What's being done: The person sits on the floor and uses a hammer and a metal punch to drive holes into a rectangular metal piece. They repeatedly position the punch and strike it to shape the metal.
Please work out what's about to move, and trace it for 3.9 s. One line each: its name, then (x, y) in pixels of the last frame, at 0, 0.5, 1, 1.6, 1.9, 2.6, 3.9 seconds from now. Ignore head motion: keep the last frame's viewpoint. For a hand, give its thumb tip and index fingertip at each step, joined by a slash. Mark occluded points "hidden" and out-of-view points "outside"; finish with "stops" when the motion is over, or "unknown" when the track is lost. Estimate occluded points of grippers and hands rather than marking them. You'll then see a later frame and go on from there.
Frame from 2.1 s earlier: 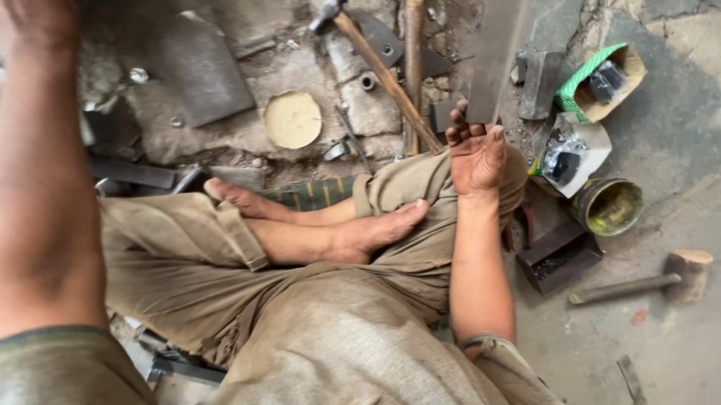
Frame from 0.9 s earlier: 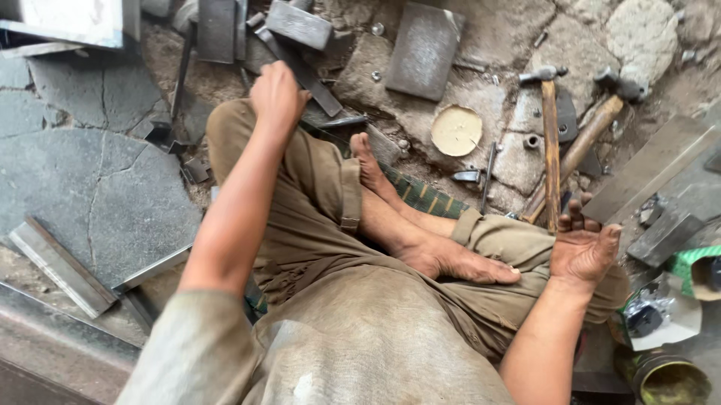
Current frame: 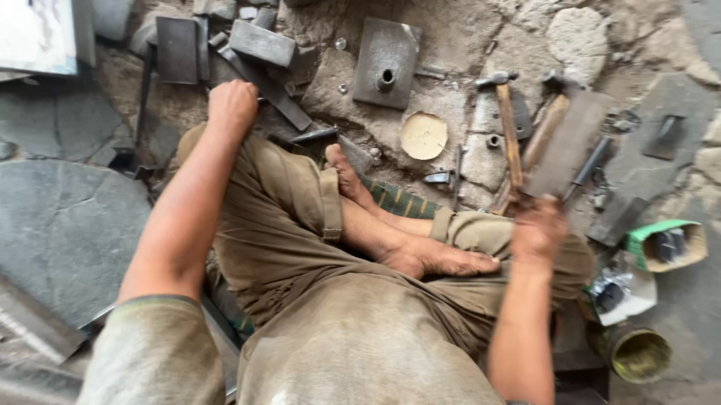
rectangular metal angle piece: (569, 144) (414, 102) (393, 118) (392, 116) (391, 116) (383, 108) (395, 104)
large ball-peen hammer: (541, 135) (541, 135) (541, 135) (541, 135) (541, 135) (557, 138) (490, 168)
long pointed metal punch: (255, 99) (217, 67) (368, 48) (373, 57) (378, 59) (388, 43) (411, 52)
left hand: (251, 86)/(251, 96) (234, 70)/(228, 64) (374, 47)/(366, 32) (382, 54)/(369, 48) (388, 57)/(376, 50) (396, 61)/(382, 52) (418, 67)/(407, 55)
right hand: (541, 196)/(538, 191) (406, 143)/(422, 137) (373, 153)/(402, 149) (368, 156)/(397, 149) (362, 156)/(392, 149) (529, 149)/(547, 151) (498, 202)/(491, 197)

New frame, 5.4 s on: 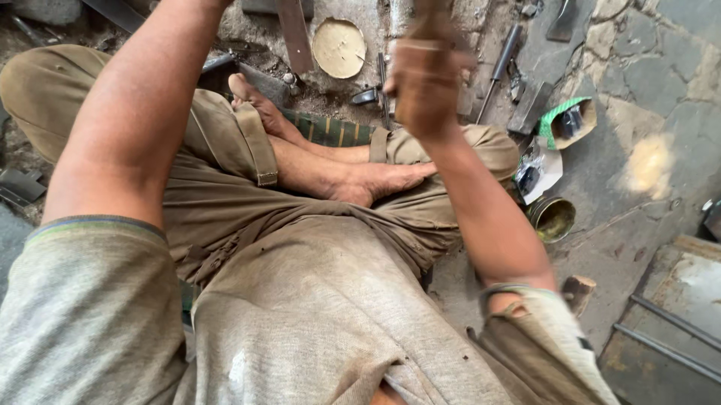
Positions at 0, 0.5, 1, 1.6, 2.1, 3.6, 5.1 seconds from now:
rectangular metal angle piece: hidden hidden (286, 14) (319, 50) (329, 73) outside outside
large ball-peen hammer: (430, 28) (428, 97) outside (426, 66) (431, 95) (431, 95) (562, 13)
right hand: (386, 34)/(388, 56) (433, 95)/(415, 124) (385, 39)/(381, 39) (414, 70)/(415, 59) (336, 55)/(324, 53) (274, 8)/outside (512, 110)/(513, 95)

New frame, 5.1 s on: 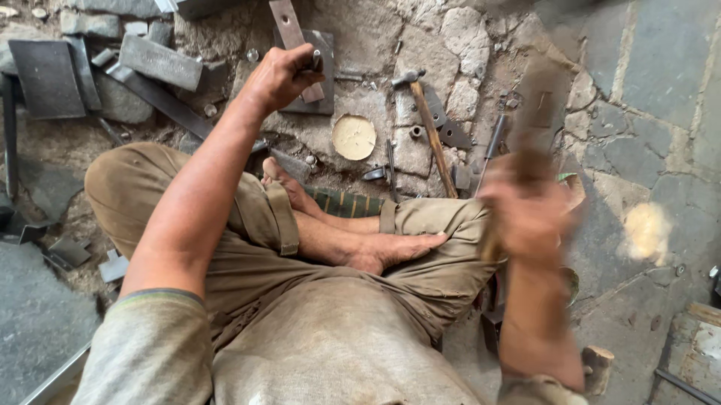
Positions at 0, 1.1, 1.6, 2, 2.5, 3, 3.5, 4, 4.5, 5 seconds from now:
rectangular metal angle piece: (295, 47) (314, 80) (323, 79) (332, 78) (345, 76) (383, 184) (386, 186) (392, 184) (382, 173) (404, 184)
large ball-peen hammer: (532, 129) (418, 125) (403, 143) (382, 126) (448, 175) (450, 182) stops
long pointed metal punch: (312, 61) (315, 61) (309, 55) (303, 49) (295, 40) (339, 140) (345, 152) (285, 156) stops
flat dark steel base plate: (306, 72) (306, 72) (306, 72) (306, 72) (306, 72) (306, 72) (306, 72) (306, 72) (344, 34) (344, 43)
right hand: (503, 195)/(502, 182) (425, 149)/(418, 159) (400, 157)/(406, 157) (381, 140)/(387, 137) (449, 173)/(450, 175) (366, 166)/(356, 148) (380, 173)/(374, 176) (384, 178)/(376, 179) (372, 180)/(365, 181) (394, 190)/(388, 178)

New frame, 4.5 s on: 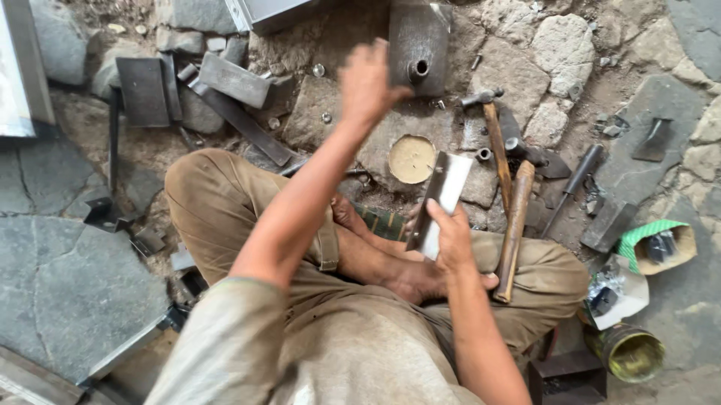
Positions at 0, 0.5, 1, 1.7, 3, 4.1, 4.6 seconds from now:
rectangular metal angle piece: (439, 205) (462, 221) (439, 199) (373, 117) stops
large ball-peen hammer: (516, 219) (516, 219) (516, 219) (516, 219) (538, 311) (555, 165) (466, 170)
thick steel rivet-setting punch: hidden hidden hidden hidden (439, 172) (367, 69) (373, 74)
thick grey steel block: (234, 80) (241, 68) (359, 102) (368, 112) stops
left hand: (396, 96)/(365, 45) (271, 65)/(208, 34) (381, 113)/(353, 62) (273, 169)/(258, 159) (425, 195)/(433, 186) (377, 76)/(371, 39) (378, 78)/(376, 38)
right hand: (429, 203)/(422, 202) (451, 217)/(447, 203) (442, 185)/(443, 167) (394, 113)/(414, 88) (508, 311)/(516, 307) (498, 223)/(504, 208) (446, 218)/(456, 208)

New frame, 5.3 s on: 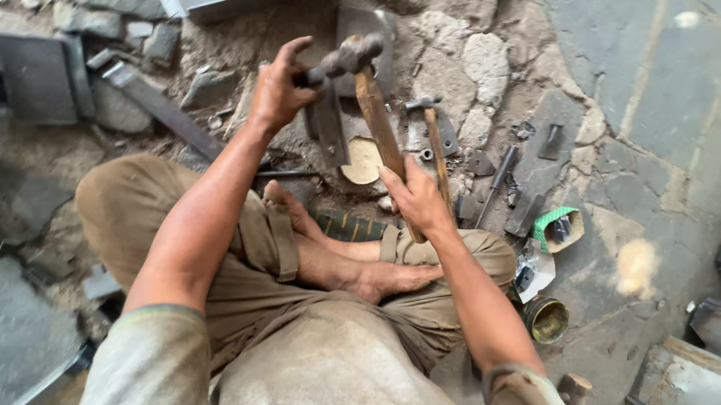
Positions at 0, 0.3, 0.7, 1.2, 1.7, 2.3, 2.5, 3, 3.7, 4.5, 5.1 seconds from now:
rectangular metal angle piece: (327, 118) (320, 91) (320, 88) (325, 88) (310, 66) (318, 81) (318, 81) (318, 81) (318, 81) (317, 94) (309, 117)
large ball-peen hammer: (381, 124) (418, 159) (417, 216) (412, 225) (410, 233) (404, 230) (406, 220) (441, 179) (496, 144) (400, 222) (384, 146)
thick steel rivet-setting punch: (309, 78) (286, 43) (326, 94) (293, 67) (313, 80) (298, 83) (314, 98) (317, 106) (316, 104) (294, 189) (294, 189)
left hand: (320, 89)/(307, 38) (299, 54)/outside (333, 103)/(318, 57) (298, 81)/(295, 50) (317, 78)/(312, 77) (304, 89)/(303, 57) (318, 104)/(315, 78) (322, 106)/(322, 84) (325, 108)/(313, 69) (323, 62)/(326, 61) (301, 121)/(271, 88)
right hand: (385, 171)/(394, 168) (412, 209)/(408, 206) (410, 244)/(407, 247) (405, 251)/(399, 251) (403, 254)/(396, 255) (399, 254)/(394, 255) (400, 249)/(395, 249) (430, 230)/(423, 223) (432, 198)/(428, 189) (400, 250)/(400, 252) (379, 196)/(383, 193)

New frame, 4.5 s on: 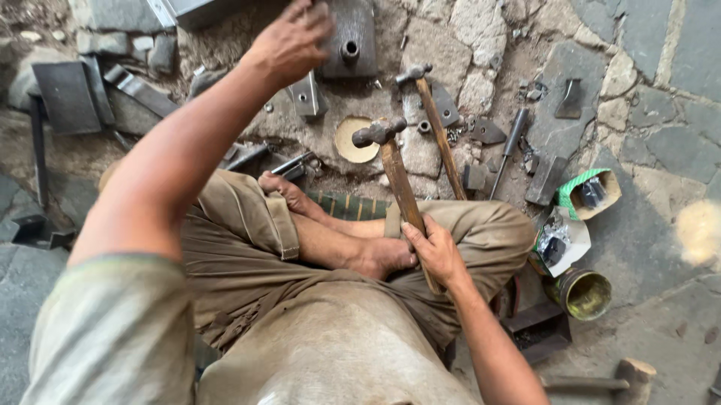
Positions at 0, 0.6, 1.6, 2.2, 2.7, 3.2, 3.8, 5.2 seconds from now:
rectangular metal angle piece: (304, 79) (304, 104) (307, 100) (311, 104) (295, 52) (284, 49) (293, 49) (309, 94)
large ball-peen hammer: (403, 197) (375, 120) (514, 39) (400, 134) outside (565, 19) (433, 94) (530, 26)
left hand: (312, 50)/(316, 48) (302, 112)/(271, 84) (309, 116)/(278, 84) (305, 88)/(274, 74) (273, 22)/(249, 15) (269, 19)/(238, 12) (273, 28)/(246, 18) (328, 150)/(308, 103)
right hand: (407, 226)/(409, 230) (376, 172)/(383, 170) (448, 133)/(432, 125) (406, 172)/(401, 182) (665, 134)/(639, 113) (526, 120)/(511, 112) (437, 151)/(427, 156) (422, 115)/(413, 116)

